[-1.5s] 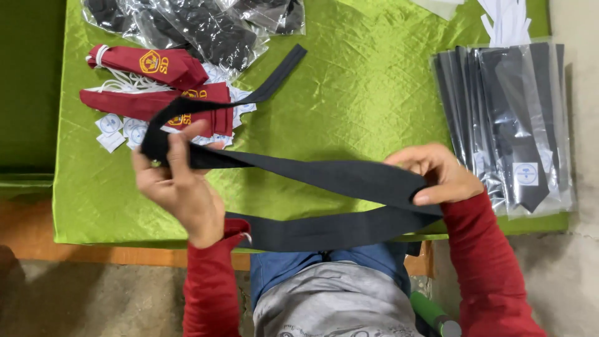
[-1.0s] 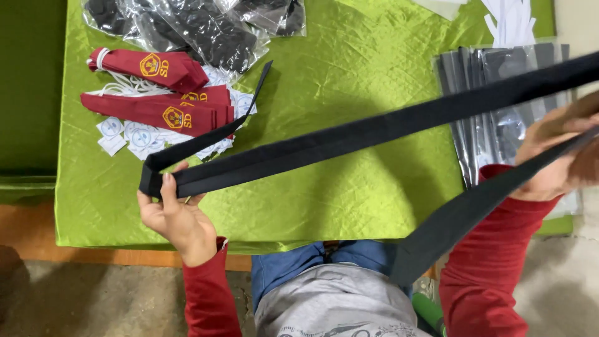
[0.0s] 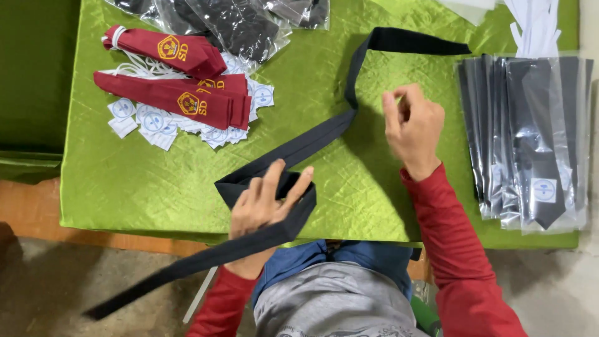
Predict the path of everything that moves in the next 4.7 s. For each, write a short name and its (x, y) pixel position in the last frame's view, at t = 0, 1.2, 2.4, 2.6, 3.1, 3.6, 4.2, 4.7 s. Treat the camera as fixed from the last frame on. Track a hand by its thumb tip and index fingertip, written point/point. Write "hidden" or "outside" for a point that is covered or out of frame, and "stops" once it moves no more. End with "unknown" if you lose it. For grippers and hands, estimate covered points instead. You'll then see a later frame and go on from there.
black necktie: (295, 152) (308, 157) (278, 139) (280, 137) (279, 141) (264, 147) (253, 153) (250, 158)
left hand: (276, 185)/(307, 167) (201, 229)/(218, 208) (183, 251)/(158, 227) (176, 239)/(154, 227) (201, 230)/(174, 224) (133, 263)/(127, 254) (112, 264)/(122, 250) (92, 230)/(86, 223)
right hand: (381, 101)/(387, 103) (376, 99)/(371, 103) (396, 28)/(401, 45) (397, 31)/(399, 30) (410, 22)/(409, 38) (392, 35)/(392, 41) (364, 53)/(378, 52) (398, 84)/(390, 71)

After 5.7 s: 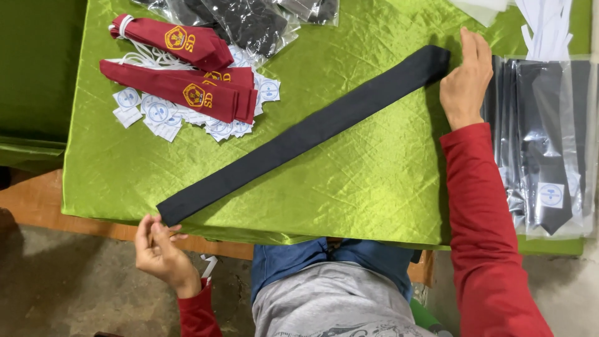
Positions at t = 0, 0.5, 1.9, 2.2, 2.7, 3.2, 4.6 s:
left hand: (158, 223)/(149, 213) (168, 215)/(154, 210) (315, 173)/(302, 141) (313, 175)/(300, 142) (313, 172)/(298, 140) (185, 201)/(160, 185) (183, 210)/(159, 203)
right hand: (469, 70)/(465, 32) (430, 60)/(442, 51) (350, 82)/(372, 46) (304, 138)/(296, 108) (414, 52)/(418, 38) (430, 72)/(427, 46) (427, 51)/(448, 48)

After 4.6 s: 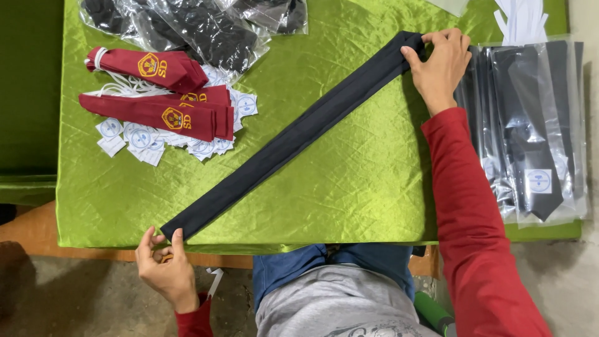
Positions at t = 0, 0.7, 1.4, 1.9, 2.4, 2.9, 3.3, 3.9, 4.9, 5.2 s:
black necktie: (295, 137) (305, 131) (300, 138) (292, 143) (291, 145) stops
left hand: (176, 232)/(152, 228) (184, 234)/(171, 219) (180, 251)/(167, 233) (181, 260)/(152, 237) (184, 240)/(153, 233) (190, 238)/(161, 229) (190, 238)/(163, 228) (205, 239)/(167, 225) (194, 241)/(171, 227) (195, 241)/(171, 227)
right hand: (403, 47)/(424, 42) (434, 15)/(438, 21) (426, 19)/(434, 25) (428, 12)/(434, 22) (420, 9)/(431, 26) (392, 31)/(390, 30) (389, 55)/(389, 50) (385, 59)/(379, 52) (382, 60)/(374, 55) (369, 64)/(378, 53)

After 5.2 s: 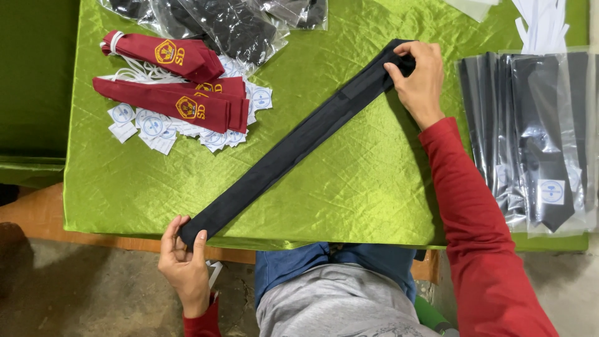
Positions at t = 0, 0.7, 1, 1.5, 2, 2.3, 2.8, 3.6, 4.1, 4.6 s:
black necktie: (299, 143) (297, 144) (297, 143) (298, 144) (295, 146) (305, 141) (360, 96) (359, 97) (366, 93) (363, 94)
left hand: (202, 232)/(179, 217) (203, 231)/(180, 217) (201, 231)/(179, 217) (200, 234)/(177, 219) (187, 235)/(165, 221) (199, 218)/(174, 201) (306, 176)/(279, 140) (317, 172)/(317, 150) (334, 159)/(333, 138) (318, 165)/(323, 139)
right hand: (386, 64)/(397, 54) (380, 63)/(392, 53) (388, 67)/(391, 49) (392, 60)/(399, 49) (366, 88)/(371, 77) (271, 224)/(260, 181) (306, 147)/(305, 136) (399, 69)/(413, 54) (397, 70)/(414, 57) (410, 74)/(404, 64)

